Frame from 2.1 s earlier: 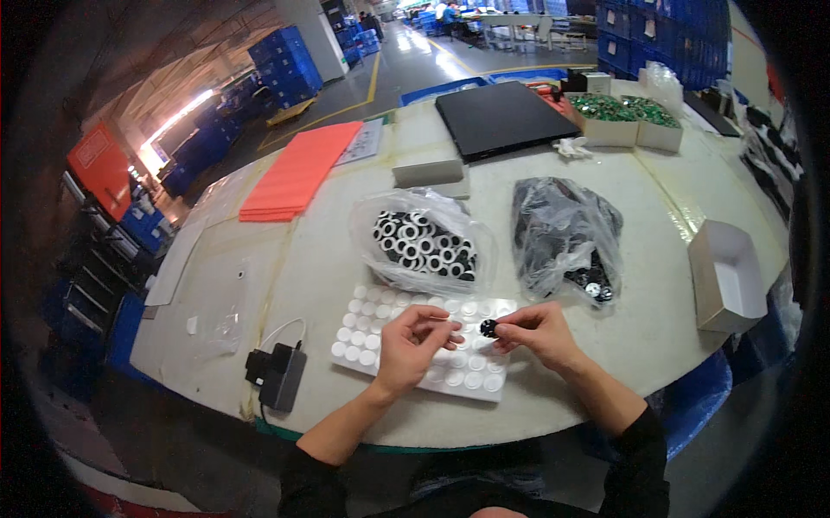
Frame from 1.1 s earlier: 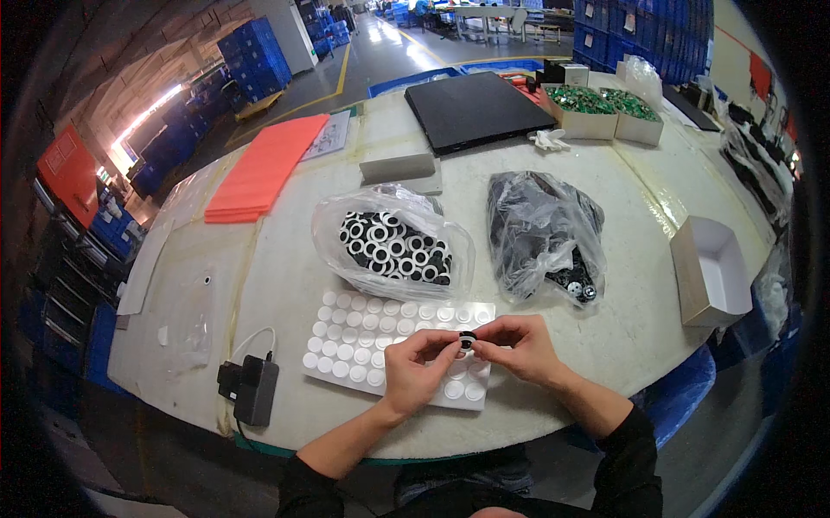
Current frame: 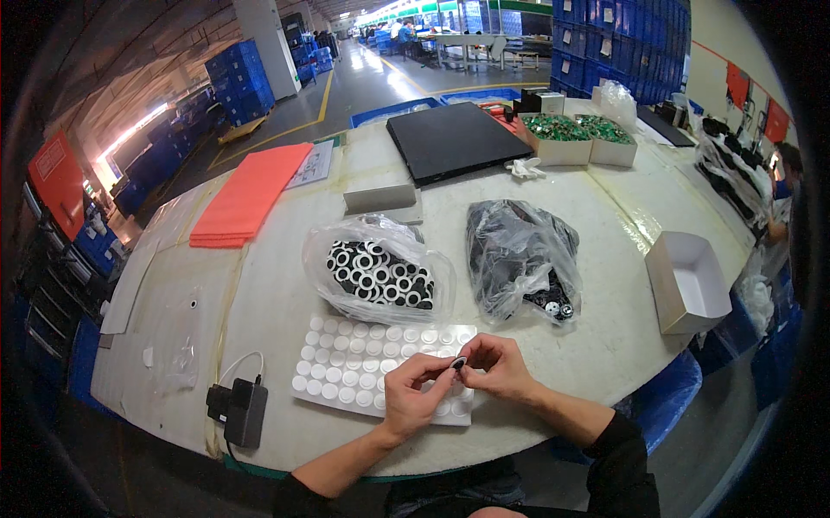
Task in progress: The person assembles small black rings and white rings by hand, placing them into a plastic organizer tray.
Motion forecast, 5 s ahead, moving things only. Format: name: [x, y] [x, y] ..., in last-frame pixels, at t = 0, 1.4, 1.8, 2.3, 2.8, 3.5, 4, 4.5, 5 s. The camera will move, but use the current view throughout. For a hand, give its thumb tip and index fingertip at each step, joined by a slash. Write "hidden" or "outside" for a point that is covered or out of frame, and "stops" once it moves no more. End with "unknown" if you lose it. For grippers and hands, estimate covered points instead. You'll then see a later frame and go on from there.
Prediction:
small black plastic disc: [458, 364] [459, 362] [413, 337] hidden hidden hidden hidden hidden hidden
small black plastic disc: hidden hidden hidden hidden [464, 352] [452, 358] [446, 361] [449, 358] [456, 373]
white adhesive ring: [459, 361] [459, 361] [413, 337] hidden hidden hidden hidden hidden hidden
left hand: [452, 373]/[453, 358] [451, 367]/[454, 356] [405, 345]/[405, 329] [364, 273]/[368, 264] [333, 396]/[326, 384] [320, 388]/[316, 385] [431, 375]/[431, 367] [442, 364]/[439, 357] [449, 373]/[446, 358]
right hand: [459, 369]/[459, 361] [465, 362]/[466, 365] [551, 294]/[557, 280] [562, 281]/[564, 272] [472, 349]/[469, 345] [461, 359]/[460, 354] [460, 360]/[455, 357] [460, 364]/[454, 359] [462, 372]/[462, 371]

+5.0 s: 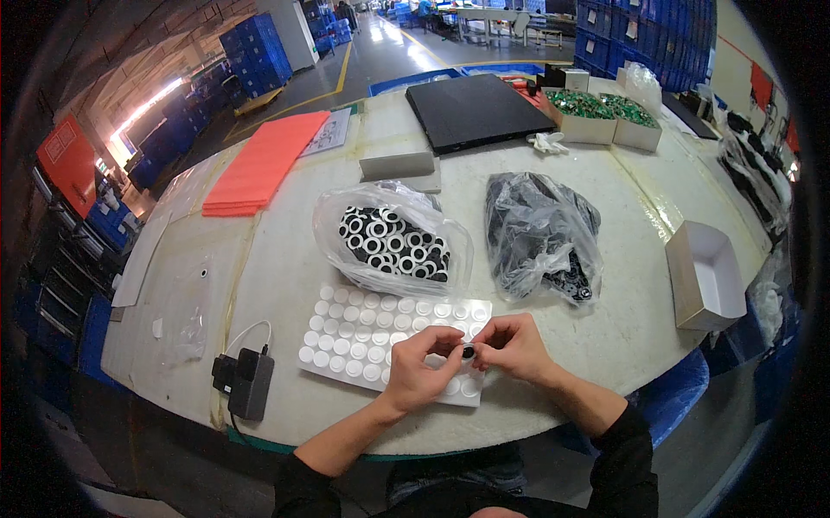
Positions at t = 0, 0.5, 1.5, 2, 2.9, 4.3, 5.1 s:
small black plastic disc: [468, 351] [469, 342] [451, 337] hidden hidden hidden hidden
small black plastic disc: hidden hidden hidden hidden [521, 291] [460, 335] [469, 351]
white adhesive ring: [468, 348] [469, 342] [451, 337] hidden hidden hidden hidden
left hand: [461, 350]/[459, 335] [461, 350]/[464, 339] [443, 340]/[444, 334] [363, 224]/[362, 221] [346, 353]/[340, 351] [453, 336]/[453, 326] [458, 349]/[461, 345]
right hand: [475, 350]/[474, 349] [477, 338]/[476, 336] [566, 268]/[571, 269] [562, 275]/[572, 264] [526, 282]/[528, 280] [471, 341]/[467, 331] [475, 344]/[476, 342]

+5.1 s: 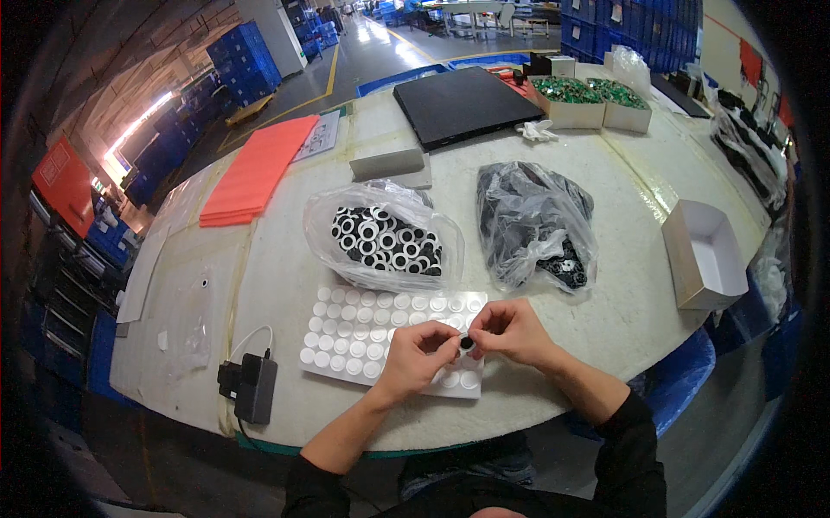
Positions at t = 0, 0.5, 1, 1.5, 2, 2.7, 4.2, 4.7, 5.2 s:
small black plastic disc: hidden hidden hidden hidden hidden [473, 314] [466, 333] stops
left hand: [456, 342]/[459, 338] [462, 345]/[459, 340] [453, 334]/[449, 332] [393, 255]/[391, 250] [356, 286]/[350, 276] [346, 328]/[342, 324] [456, 332]/[459, 329] stops
right hand: [472, 336]/[473, 334] [471, 345]/[467, 338] [568, 254]/[575, 254] [562, 276]/[569, 266] [564, 253]/[567, 245] [481, 319]/[476, 301] [476, 334]/[469, 327] [475, 341]/[469, 332] [475, 335]/[469, 329]

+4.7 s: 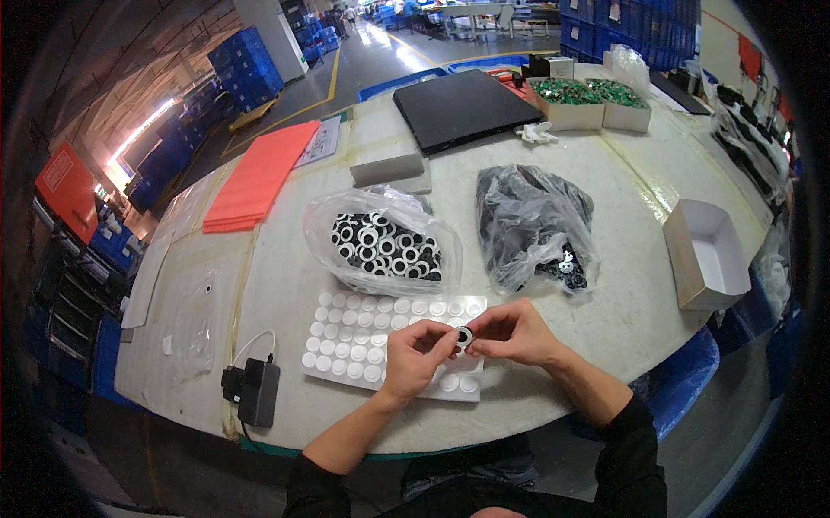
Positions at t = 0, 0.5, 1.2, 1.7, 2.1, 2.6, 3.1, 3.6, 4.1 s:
small black plastic disc: [463, 337] [462, 335] [463, 336] [466, 341] [463, 330] [467, 340] [464, 335] [448, 326] hidden
white adhesive ring: [463, 337] [462, 335] [463, 336] [466, 341] [463, 330] [467, 340] [464, 335] [448, 326] hidden
left hand: [457, 337]/[458, 334] [456, 342]/[457, 329] [460, 341]/[455, 335] [459, 343]/[460, 341] [458, 335]/[467, 327] [459, 341]/[469, 328] [454, 335]/[460, 323] [444, 332]/[444, 321] [350, 224]/[352, 221]
right hand: [474, 345]/[468, 336] [474, 339]/[468, 333] [468, 345]/[467, 335] [472, 340]/[473, 339] [470, 338]/[471, 347] [473, 334]/[479, 341] [471, 323]/[472, 339] [559, 259]/[568, 257] [556, 258]/[561, 254]

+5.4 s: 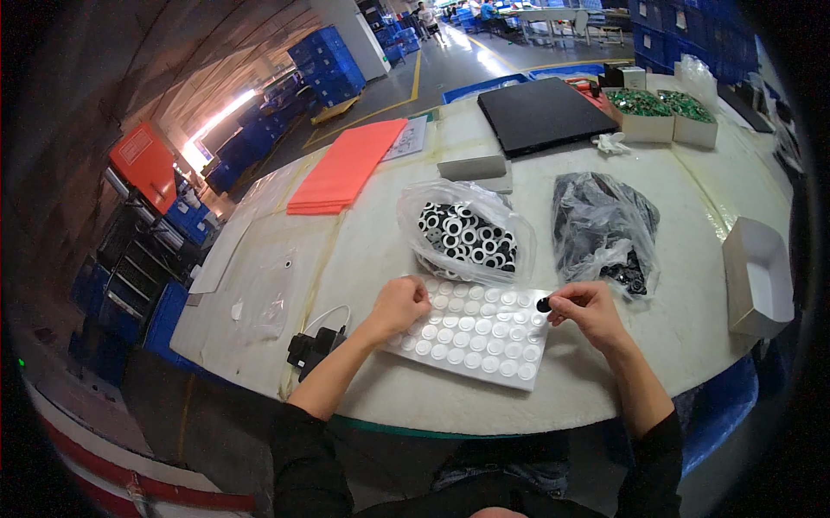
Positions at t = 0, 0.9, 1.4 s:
small black plastic disc: [545, 304] [521, 329] [524, 324]
left hand: [423, 303]/[421, 299] [506, 348]/[513, 335] [514, 325]/[512, 315]
right hand: [555, 301]/[549, 302] [534, 325]/[529, 330] [536, 325]/[529, 324]

